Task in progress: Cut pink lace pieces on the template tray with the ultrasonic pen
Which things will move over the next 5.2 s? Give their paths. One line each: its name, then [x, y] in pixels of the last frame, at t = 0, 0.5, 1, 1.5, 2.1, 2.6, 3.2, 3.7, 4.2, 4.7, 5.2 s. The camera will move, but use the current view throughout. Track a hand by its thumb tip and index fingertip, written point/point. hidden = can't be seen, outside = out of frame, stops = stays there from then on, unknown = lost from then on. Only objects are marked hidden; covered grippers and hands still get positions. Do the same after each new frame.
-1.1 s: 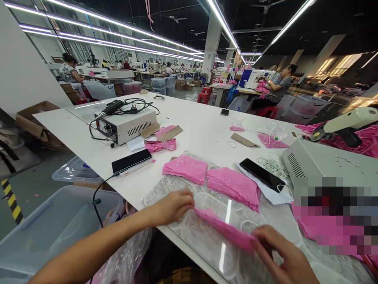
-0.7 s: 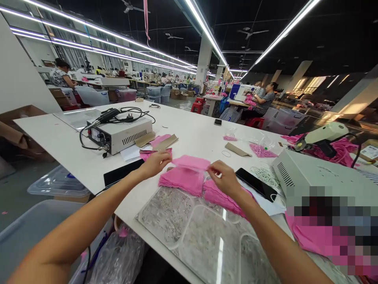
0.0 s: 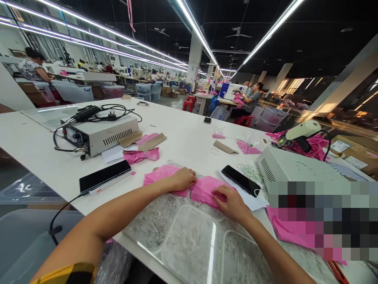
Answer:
pink lace piece: [207, 188] [208, 188] [207, 188] [212, 189] [215, 190] [217, 190] [216, 189] [218, 189] [221, 185] [209, 238] [201, 240]
left hand: [198, 186]/[199, 181] [201, 181]/[202, 176] [198, 180]/[197, 176] [206, 187]/[204, 180] [211, 193]/[207, 180] [203, 182]/[204, 176] [205, 172]/[203, 171] [207, 170]/[206, 171] [205, 169]/[207, 169] [184, 218]/[194, 223] [175, 219]/[189, 221]
right hand: [214, 196]/[211, 195] [213, 190]/[212, 188] [222, 193]/[216, 188] [224, 190]/[219, 194] [225, 190]/[221, 196] [235, 194]/[227, 189] [238, 195]/[232, 192] [234, 189]/[233, 194] [244, 195]/[238, 192] [221, 224]/[209, 219] [222, 210]/[214, 206]

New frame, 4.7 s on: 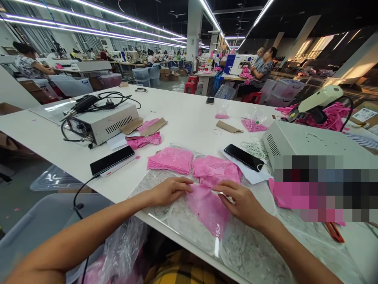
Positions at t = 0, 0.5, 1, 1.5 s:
left hand: [185, 192]/[195, 196] [177, 194]/[190, 195] [206, 173]/[211, 176] [207, 177]/[207, 179]
right hand: [220, 195]/[209, 192] [222, 184]/[214, 181] [229, 180]/[224, 182] [229, 178]/[227, 182]

